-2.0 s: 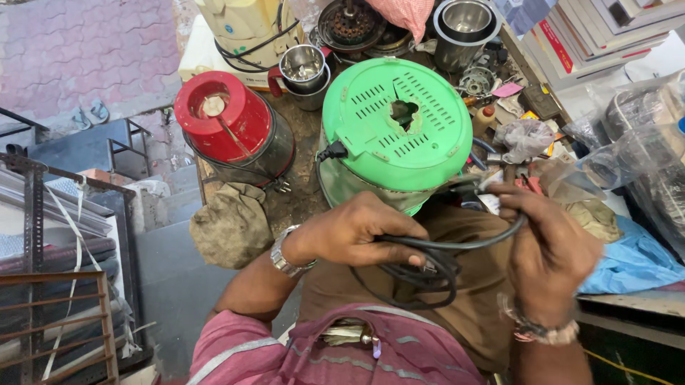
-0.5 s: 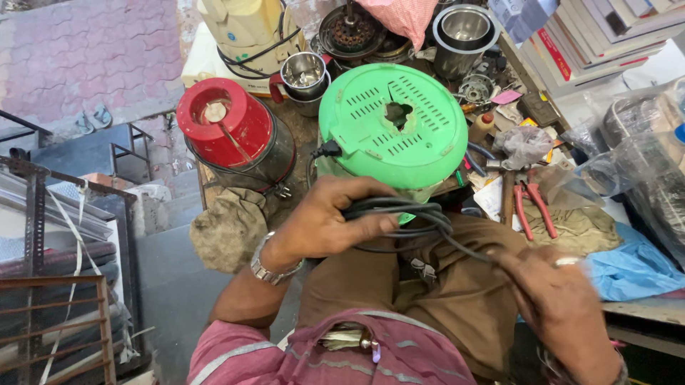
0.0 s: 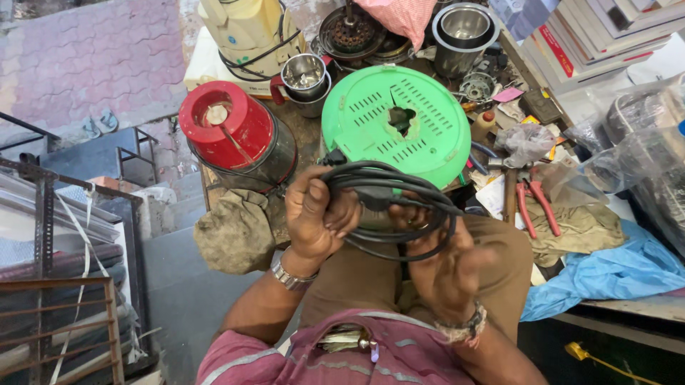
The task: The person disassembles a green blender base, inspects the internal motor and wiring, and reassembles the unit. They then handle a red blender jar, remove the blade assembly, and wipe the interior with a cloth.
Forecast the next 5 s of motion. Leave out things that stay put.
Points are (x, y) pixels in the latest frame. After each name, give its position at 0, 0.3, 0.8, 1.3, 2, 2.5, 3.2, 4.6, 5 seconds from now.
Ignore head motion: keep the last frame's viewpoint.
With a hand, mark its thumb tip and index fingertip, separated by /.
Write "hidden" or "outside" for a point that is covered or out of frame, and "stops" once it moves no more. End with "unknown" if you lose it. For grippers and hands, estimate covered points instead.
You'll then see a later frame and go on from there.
green rice cooker: (394, 137) (394, 137) (394, 137) (386, 146) (399, 151) (403, 156) (396, 142) (431, 192) (425, 227)
black power cord: (391, 198) (395, 209) (404, 223) (447, 228) (465, 203) (467, 205) (450, 240) (548, 247) (547, 251)
left hand: (310, 190)/(339, 182) (345, 203)/(349, 190) (395, 221)/(383, 200) (339, 108)/(316, 76) (363, 115)/(347, 89) (362, 126)/(354, 87) (332, 131)/(315, 96) (308, 175)/(320, 153) (315, 180)/(342, 176)
right hand: (449, 220)/(431, 201) (421, 228)/(422, 210) (416, 234)/(417, 220) (462, 211)/(477, 206) (447, 157)/(460, 134) (449, 163)/(458, 141) (435, 204)/(407, 201) (490, 182)/(485, 154) (482, 200)/(490, 160)

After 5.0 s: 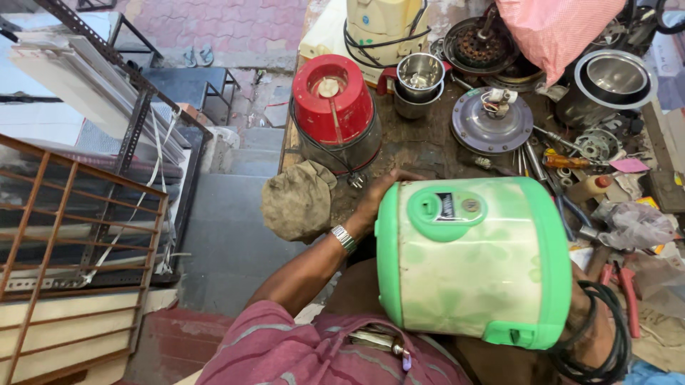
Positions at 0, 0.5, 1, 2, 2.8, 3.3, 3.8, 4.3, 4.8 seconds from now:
green rice cooker: (473, 261) (514, 239) (631, 63) hidden (456, 23) stops
black power cord: (605, 337) (627, 339) hidden hidden outside outside outside hidden hidden
small dark-handled brush: (498, 168) (498, 168) (498, 168) (498, 168) (498, 168) (498, 168) (498, 168) (498, 168) (507, 181)
left hand: (397, 174)/(421, 180) (411, 148)/(439, 134) (369, 86)/(347, 54) (375, 107)/(359, 63) (374, 120)/(354, 80) (381, 107)/(366, 58) (377, 109)/(360, 71) (495, 240)/(494, 184) (422, 224)/(427, 199)
right hand: (568, 259)/(589, 222) (593, 281)/(641, 245) (657, 146)/outside unknown

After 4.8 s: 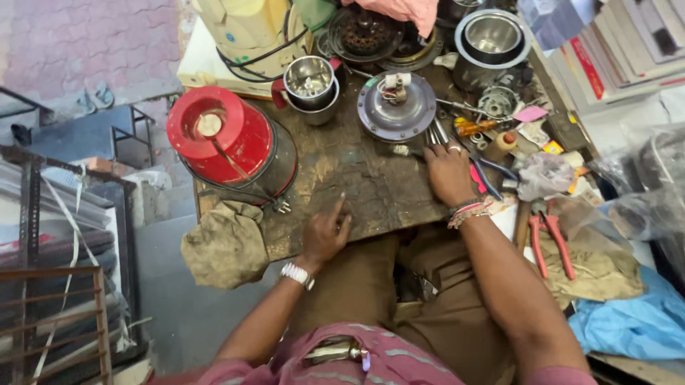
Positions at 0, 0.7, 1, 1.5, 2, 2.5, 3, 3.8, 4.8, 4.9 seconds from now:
small steel jar with red base: (309, 79) (309, 79) (309, 79) (309, 79) (309, 79) (310, 88) (313, 126) (381, 140) (394, 177) (394, 177)
larger steel jar with black base: (316, 110) (316, 110) (316, 110) (316, 110) (316, 110) (326, 111) (333, 145) (322, 131) stops
small dark-handled brush: (417, 152) (347, 191) hidden hidden hidden hidden hidden hidden hidden hidden
left hand: (350, 217)/(346, 194) (389, 285)/(396, 271) (388, 281)/(377, 278) (378, 243)/(366, 243) (257, 160)/(220, 136) (339, 125)/(311, 98) (330, 150)/(311, 148) (346, 147)/(375, 154) (361, 163)/(390, 190) (360, 163)/(389, 190)
right hand: (431, 158)/(427, 147) (376, 211)/(373, 202) (354, 246)/(356, 243) (457, 183)/(455, 165) (439, 187)/(446, 162) (411, 187)/(411, 172) (401, 189)/(401, 179) (402, 193)/(436, 145) (400, 203)/(416, 175) (401, 202)/(417, 170)

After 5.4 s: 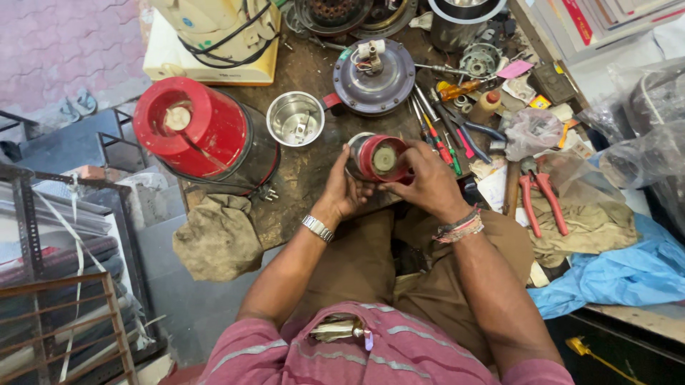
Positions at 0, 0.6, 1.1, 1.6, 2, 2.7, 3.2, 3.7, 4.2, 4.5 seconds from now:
small steel jar with red base: (378, 158) (408, 136) (423, 124) (374, 152) (357, 141) (328, 123) stops
larger steel jar with black base: (295, 119) (295, 119) (295, 119) (271, 116) (297, 112) (384, 160) (386, 161) (392, 164) (387, 177) (374, 174)
dirty khaki rag: (217, 237) (217, 237) (217, 237) (217, 237) (217, 237) (217, 237) (230, 245) (372, 154) (349, 176) (374, 183)
left hand: (343, 145)/(373, 170) (411, 167)/(395, 155) (345, 164)/(329, 137) (290, 144)/(275, 146) (306, 153)/(290, 143) (371, 193)/(362, 171) (232, 264)/(220, 217) (350, 185)/(352, 170) (391, 174)/(391, 176) (378, 180)/(369, 179)
right hand: (387, 187)/(404, 158) (429, 161)/(444, 140) (415, 163)/(427, 144) (383, 180)/(383, 170) (337, 183)/(334, 144) (426, 195)/(435, 159) (420, 200)/(426, 176) (422, 200)/(428, 184) (433, 197)/(426, 183) (427, 195)/(430, 164)

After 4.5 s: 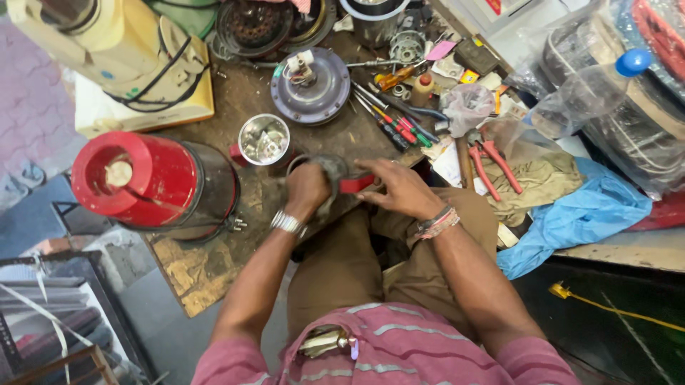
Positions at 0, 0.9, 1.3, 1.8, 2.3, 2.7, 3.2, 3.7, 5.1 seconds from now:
larger steel jar with black base: (319, 180) (324, 217) (319, 204) (313, 199) (313, 197) (314, 202) (321, 211) (302, 206) (298, 196)
dirty khaki rag: (326, 187) (322, 263) (318, 246) (308, 241) (308, 239) (306, 248) (304, 248) (302, 249) (291, 238)
red-handled pliers: (489, 161) (483, 150) (516, 161) (381, 150) (363, 156) (377, 160) (403, 193) (368, 134) (365, 141)
left hand: (329, 184)/(321, 185) (346, 216)/(342, 211) (340, 205)/(336, 197) (338, 195)/(335, 183) (337, 199)/(337, 184) (339, 205)/(340, 187) (332, 218)/(331, 198) (299, 199)/(311, 188) (291, 181)/(309, 173)
right hand: (370, 188)/(364, 159) (488, 177)/(495, 167) (510, 206)/(502, 195) (395, 166)/(382, 152) (381, 161)/(370, 140) (398, 168)/(386, 153) (428, 198)/(407, 198) (371, 152)/(366, 137) (325, 186)/(327, 175)

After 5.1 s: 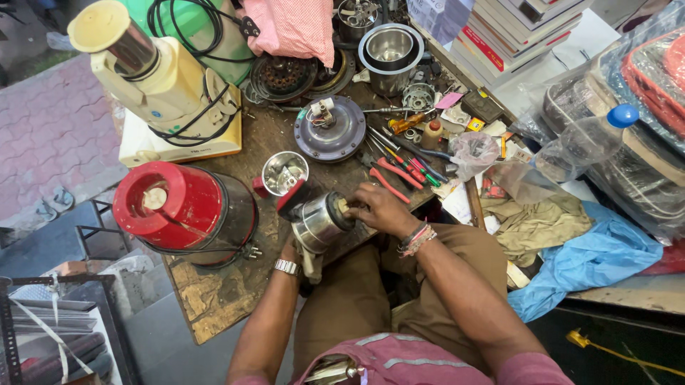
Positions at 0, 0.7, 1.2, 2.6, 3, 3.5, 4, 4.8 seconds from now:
larger steel jar with black base: (322, 221) (325, 221) (326, 221) (329, 224) (329, 222) (327, 224) (325, 221) (361, 193)
dirty khaki rag: (310, 263) (314, 264) (316, 264) (324, 266) (324, 266) (321, 268) (320, 264) (342, 231)
left hand: (314, 208)/(331, 202) (312, 208)/(332, 205) (312, 207)/(331, 202) (315, 213)/(333, 204) (313, 211)/(331, 204) (316, 211)/(333, 204) (319, 209)/(336, 201) (338, 180)/(354, 179)
right hand: (349, 213)/(351, 203) (350, 210)/(348, 197) (348, 206)/(356, 202) (346, 197)/(354, 196) (345, 199)/(353, 201) (343, 202)/(350, 197) (346, 203)/(345, 195) (365, 174)/(374, 157)

